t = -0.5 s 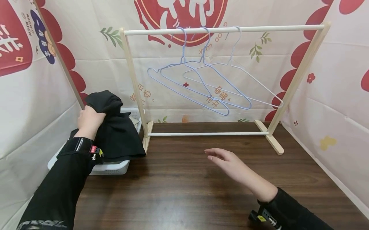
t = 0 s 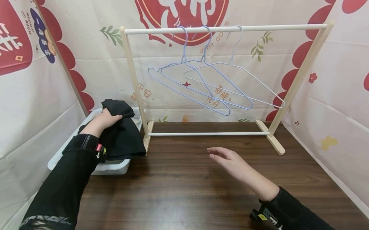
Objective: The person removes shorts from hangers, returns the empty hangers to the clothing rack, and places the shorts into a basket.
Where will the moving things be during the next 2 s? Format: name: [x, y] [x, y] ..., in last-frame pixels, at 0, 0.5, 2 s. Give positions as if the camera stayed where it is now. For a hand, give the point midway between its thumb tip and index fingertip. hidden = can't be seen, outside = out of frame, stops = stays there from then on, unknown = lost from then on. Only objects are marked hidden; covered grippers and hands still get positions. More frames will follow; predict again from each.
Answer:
left hand: [117, 112] [121, 117] [125, 111]
right hand: [214, 153] [217, 144] [225, 123]

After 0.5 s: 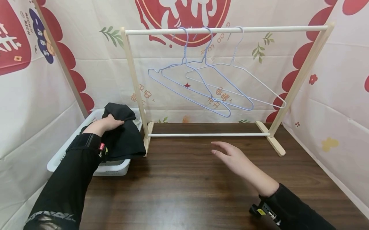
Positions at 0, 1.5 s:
right hand: [217, 146] [226, 125]

